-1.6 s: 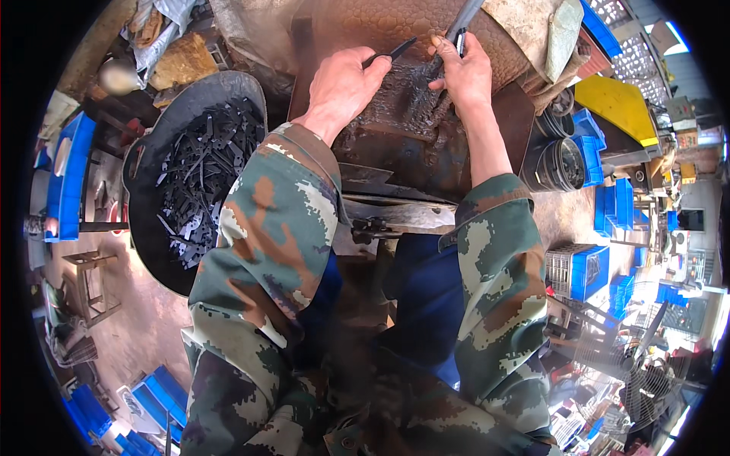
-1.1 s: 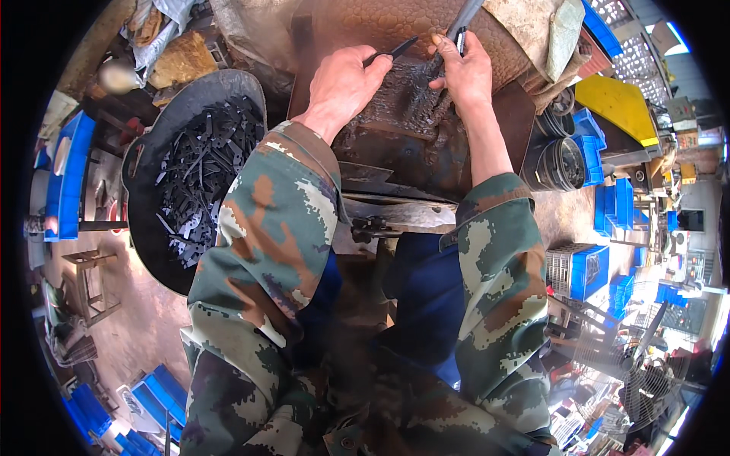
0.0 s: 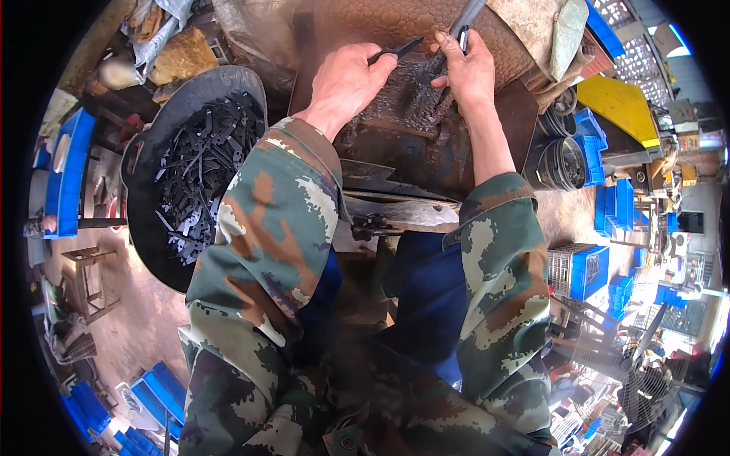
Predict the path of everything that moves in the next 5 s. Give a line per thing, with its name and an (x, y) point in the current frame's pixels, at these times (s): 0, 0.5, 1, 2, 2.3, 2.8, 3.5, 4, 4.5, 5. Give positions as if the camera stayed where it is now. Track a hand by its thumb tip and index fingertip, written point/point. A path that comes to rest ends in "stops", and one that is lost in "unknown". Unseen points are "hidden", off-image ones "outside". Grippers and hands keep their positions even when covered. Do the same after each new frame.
black wire stripper half: (394, 54) (395, 55) (397, 58) (404, 65) (406, 67) (409, 68) stops

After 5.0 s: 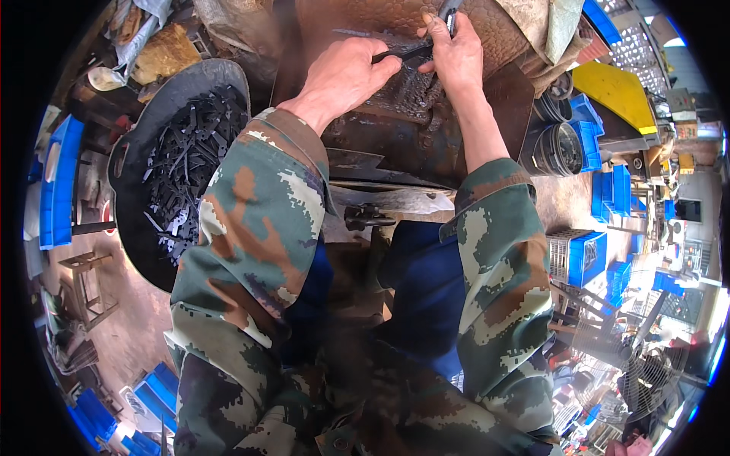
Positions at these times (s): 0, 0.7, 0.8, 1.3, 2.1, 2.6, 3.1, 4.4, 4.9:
hinged grinding fixture with steel rod handle: (431, 47) (429, 47) (431, 47) (430, 46) (430, 46) (429, 46) (430, 46) (436, 63) (401, 184)
black wire stripper half: (400, 55) (399, 54) (400, 55) (399, 53) (398, 54) (399, 55) (399, 55) (378, 18) (380, 46)
black serrated wire stripper half: (451, 28) (449, 28) (450, 29) (450, 27) (450, 27) (450, 27) (450, 28) (458, 57) (460, 87)
left hand: (395, 63)/(386, 59) (394, 64)/(385, 60) (396, 65)/(386, 61) (395, 64)/(384, 60) (394, 66)/(382, 61) (395, 66)/(382, 59) (395, 66)/(382, 60) (372, 29)/(367, 33) (374, 61)/(365, 63)
right hand: (424, 15)/(432, 23) (431, 15)/(434, 23) (432, 15)/(435, 24) (432, 14)/(434, 22) (432, 15)/(434, 22) (432, 15)/(435, 22) (432, 15)/(435, 24) (426, 48)/(431, 50) (415, 200)/(393, 182)

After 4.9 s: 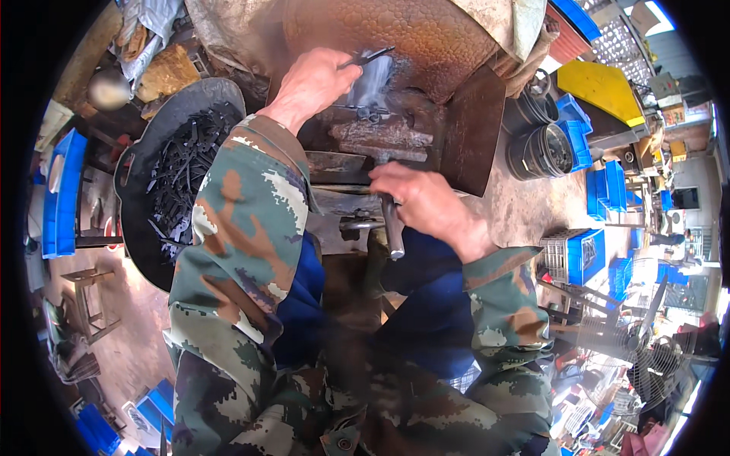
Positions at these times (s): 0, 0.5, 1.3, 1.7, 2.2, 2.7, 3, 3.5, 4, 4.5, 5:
black wire stripper half: (360, 60) (353, 102) (383, 66) (360, 106) (366, 112) (376, 115) (384, 117) hidden hidden hidden hidden
black serrated wire stripper half: (434, 91) (436, 120) (451, 104) (453, 101) (467, 115) (467, 107) (449, 105) (424, 99) (473, 76) (493, 90) (506, 102)
dark steel wire stripper half: hidden hidden (428, 85) (425, 93) (443, 97) (436, 88) (404, 59) (363, 14) (443, 21) (485, 31) (503, 35)
dark serrated wire stripper half: hidden hidden hidden hidden hidden hidden hidden (384, 66) (457, 32) (485, 44) (501, 48)
left hand: (356, 75)/(349, 77) (353, 109)/(349, 110) (379, 69)/(382, 85) (348, 106)/(351, 107) (349, 115)/(361, 109) (430, 99)/(425, 84) (399, 74)/(407, 74) (386, 38)/(380, 40) (427, 20)/(438, 22) (467, 27)/(474, 55) (481, 32)/(486, 60)
right hand: (401, 199)/(379, 183) (418, 133)/(411, 128) (428, 82)/(423, 81) (434, 87)/(426, 91) (459, 91)/(445, 93) (456, 83)/(442, 84) (426, 89)/(417, 96) (408, 95)/(390, 92) (467, 58)/(436, 61) (484, 71)/(450, 72) (497, 81)/(461, 67)

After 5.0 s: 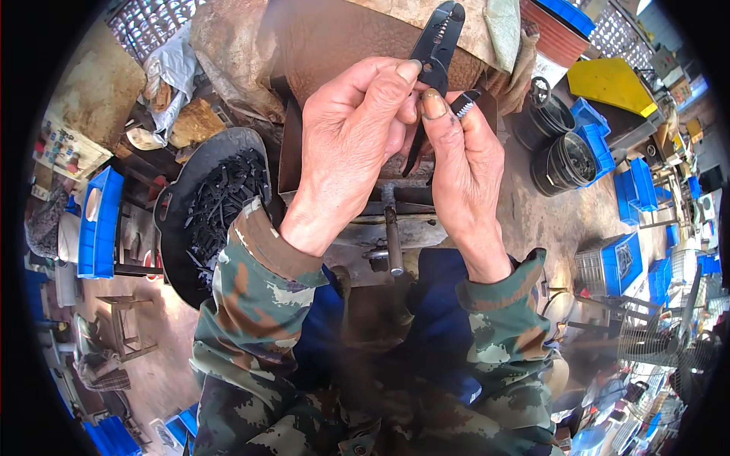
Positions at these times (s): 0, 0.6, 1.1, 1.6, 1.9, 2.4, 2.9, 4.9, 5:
hinged grinding fixture with steel rod handle: (389, 205) (389, 205) (389, 205) (389, 205) (389, 205) (389, 205) (409, 238) (412, 93) (410, 93)
black serrated wire stripper half: (453, 116) (435, 114) (416, 112) (417, 102) (418, 98) hidden hidden (442, 49) (439, 50)
dark steel wire stripper half: (428, 58) (406, 58) (380, 60) (363, 84) (372, 84) hidden hidden hidden hidden
dark serrated wire stripper half: (436, 70) (416, 69) (394, 70) (374, 84) (382, 84) hidden hidden hidden hidden
left hand: (403, 64)/(424, 84) (384, 69)/(406, 78) (354, 70)/(378, 80) (357, 86)/(374, 86) (367, 90)/(377, 91) (427, 104)/(419, 95) (381, 60)/(391, 69) (203, 286)/(204, 273) (206, 286)/(208, 274)
right hand: (433, 100)/(410, 96) (413, 102)/(392, 96) (386, 103)/(380, 106) (370, 124)/(377, 116) (402, 90)/(396, 107) (473, 103)/(461, 107) (411, 240)/(407, 224) (410, 45)/(429, 32) (411, 47)/(418, 42)

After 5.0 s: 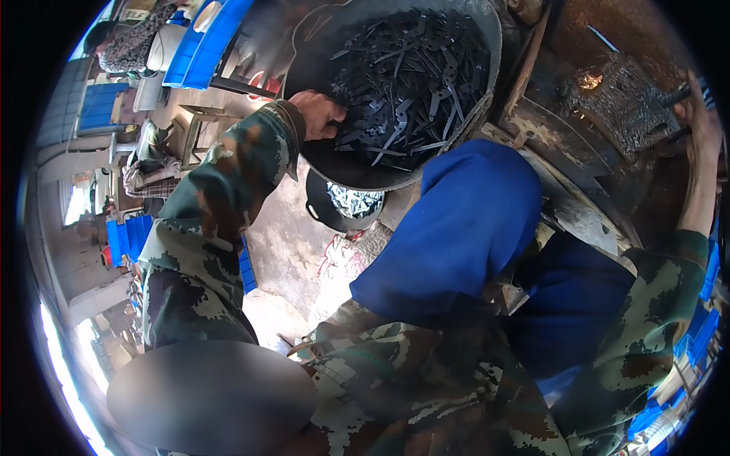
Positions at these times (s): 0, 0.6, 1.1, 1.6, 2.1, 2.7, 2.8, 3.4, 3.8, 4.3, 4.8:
hinged grinding fixture with steel rod handle: (662, 101) (665, 99) (665, 98) (665, 96) (666, 99) (663, 95) (663, 95) (665, 97) (672, 97) stops
black wire stripper half: (610, 46) (610, 44) (609, 44) (610, 43) (612, 45) (610, 42) (611, 44) (612, 44) (598, 35) (615, 47) hidden
small bunch of black plier blanks: hidden (320, 129) (320, 126) (323, 96) (390, 104) (394, 75) (399, 70) (421, 24) hidden (674, 78) (658, 50)
left hand: (327, 131)/(336, 119) (305, 134)/(311, 126) (308, 133)/(313, 124) (323, 97)/(326, 100) (386, 106)/(389, 116) (391, 87)/(392, 68) (394, 83)/(397, 63) (429, 40)/(437, 28) unknown

